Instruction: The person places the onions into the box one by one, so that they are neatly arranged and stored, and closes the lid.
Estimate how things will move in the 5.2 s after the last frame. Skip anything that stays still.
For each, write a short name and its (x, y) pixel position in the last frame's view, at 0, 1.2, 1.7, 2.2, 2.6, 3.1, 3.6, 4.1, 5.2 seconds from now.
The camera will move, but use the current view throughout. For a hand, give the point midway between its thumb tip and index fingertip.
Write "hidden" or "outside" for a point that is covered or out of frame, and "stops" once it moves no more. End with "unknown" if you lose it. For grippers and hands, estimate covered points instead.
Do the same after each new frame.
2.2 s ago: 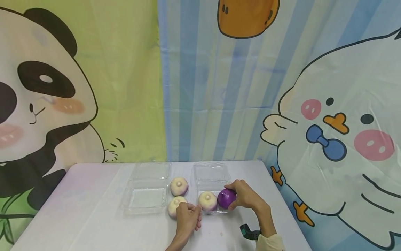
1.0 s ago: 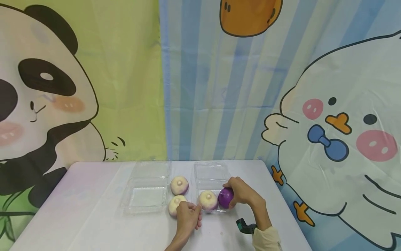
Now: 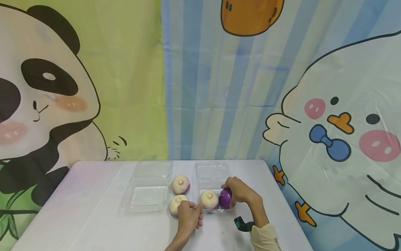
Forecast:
right hand: (225, 199) (225, 199) (225, 198) (224, 186) (230, 173) (232, 172) (232, 171) (233, 169) (234, 166)

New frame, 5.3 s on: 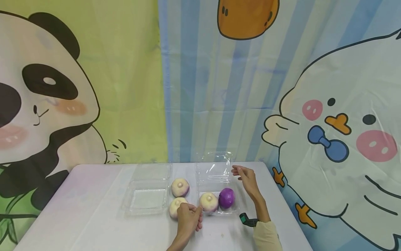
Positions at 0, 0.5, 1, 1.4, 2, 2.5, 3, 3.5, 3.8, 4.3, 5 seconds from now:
right hand: (234, 168) (235, 168) (237, 169) (236, 170) (236, 172) (237, 174) (237, 176) (237, 179) (237, 181) (237, 182) (236, 185)

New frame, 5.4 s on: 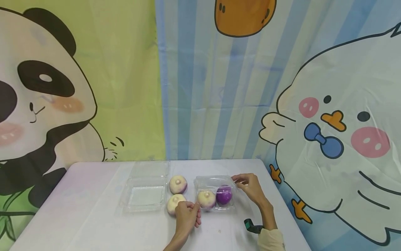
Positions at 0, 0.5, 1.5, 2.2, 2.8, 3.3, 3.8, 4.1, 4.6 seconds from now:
right hand: (233, 183) (233, 183) (233, 184) (234, 183) (237, 186) (237, 196) (237, 199) (237, 201) (236, 203)

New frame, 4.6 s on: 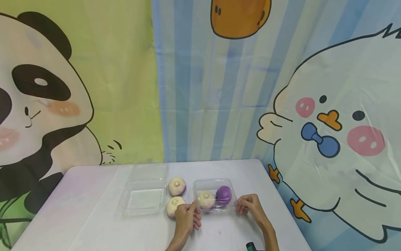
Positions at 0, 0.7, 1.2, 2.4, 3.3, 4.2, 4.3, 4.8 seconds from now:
white onion with purple base: (206, 200) (206, 200) (206, 200) (207, 200) (210, 195) stops
left hand: (197, 208) (198, 210) (198, 210) (198, 212) (201, 205) (202, 204) (203, 206) (180, 202)

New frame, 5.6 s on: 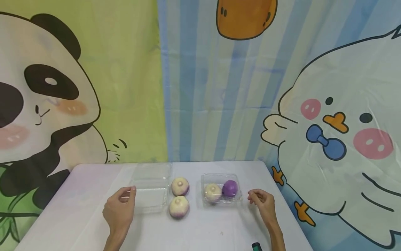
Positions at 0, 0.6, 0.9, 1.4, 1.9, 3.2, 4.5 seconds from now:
left hand: (130, 188) (118, 196) (119, 198) (119, 202) stops
right hand: (248, 194) (241, 189) (237, 190) (227, 189) (208, 189) (183, 202) (179, 208)

